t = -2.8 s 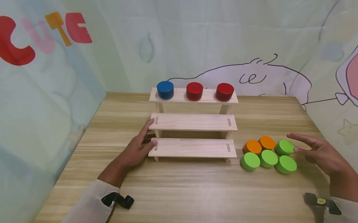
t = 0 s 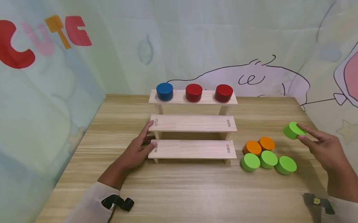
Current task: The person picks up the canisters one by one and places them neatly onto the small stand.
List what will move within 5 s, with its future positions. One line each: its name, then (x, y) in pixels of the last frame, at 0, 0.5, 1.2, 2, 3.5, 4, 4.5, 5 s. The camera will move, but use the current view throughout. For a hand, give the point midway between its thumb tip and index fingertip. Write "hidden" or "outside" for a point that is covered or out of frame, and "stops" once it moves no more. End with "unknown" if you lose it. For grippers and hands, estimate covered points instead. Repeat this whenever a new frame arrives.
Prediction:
green round canister: (294, 130) (284, 126) (250, 120) (211, 119) (163, 119) stops
right hand: (289, 128) (279, 125) (245, 119) (205, 117) (157, 118) (158, 118) (160, 115) (163, 120)

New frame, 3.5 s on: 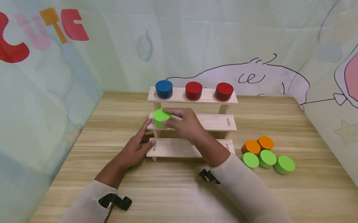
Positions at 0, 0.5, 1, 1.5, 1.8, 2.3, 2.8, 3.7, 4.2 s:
right hand: (156, 116) (156, 116) (159, 114) (162, 118) (170, 121) (189, 127) (207, 134) (244, 134) (256, 135)

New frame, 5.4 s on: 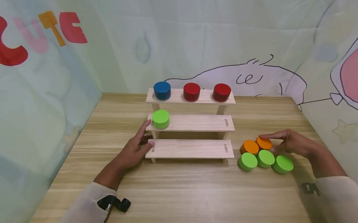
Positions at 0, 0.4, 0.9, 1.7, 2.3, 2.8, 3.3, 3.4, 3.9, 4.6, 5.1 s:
orange round canister: (263, 143) (263, 143) (264, 138) (262, 129) (251, 123) (231, 123) (215, 121) (211, 120) (197, 120) (193, 120) (192, 120)
right hand: (256, 144) (256, 143) (257, 137) (257, 127) (247, 122) (226, 122) (210, 120) (206, 120) (192, 119) (187, 120) (187, 119)

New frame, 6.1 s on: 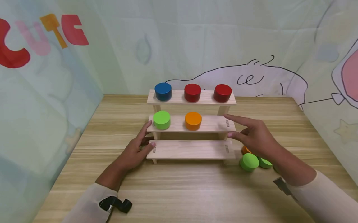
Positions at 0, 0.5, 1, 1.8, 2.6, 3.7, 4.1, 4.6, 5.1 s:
orange round canister: (246, 150) (246, 150) (246, 150) (246, 150) (251, 148) (251, 143) (257, 132) (257, 128) (251, 125)
right hand: (218, 125) (238, 128) (243, 141) (242, 145) (238, 145) (240, 140) (245, 129) (247, 124) (241, 123)

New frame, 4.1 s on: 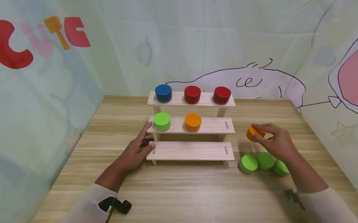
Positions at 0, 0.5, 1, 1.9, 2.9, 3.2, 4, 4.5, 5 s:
orange round canister: (256, 133) (256, 129) (249, 127) (229, 124) (224, 123) stops
right hand: (244, 131) (246, 126) (239, 125) (219, 124) (215, 122) (214, 123) (215, 124) (228, 123) (238, 132)

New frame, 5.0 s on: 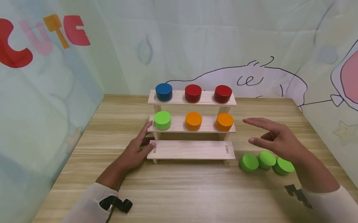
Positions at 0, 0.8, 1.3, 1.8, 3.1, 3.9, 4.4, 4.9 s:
green round canister: (249, 163) (249, 163) (249, 163) (249, 163) (249, 163) (248, 163) (247, 161) (250, 154)
right hand: (239, 131) (246, 145) (246, 147) (244, 156) (242, 163) (241, 164) (241, 161) (244, 155)

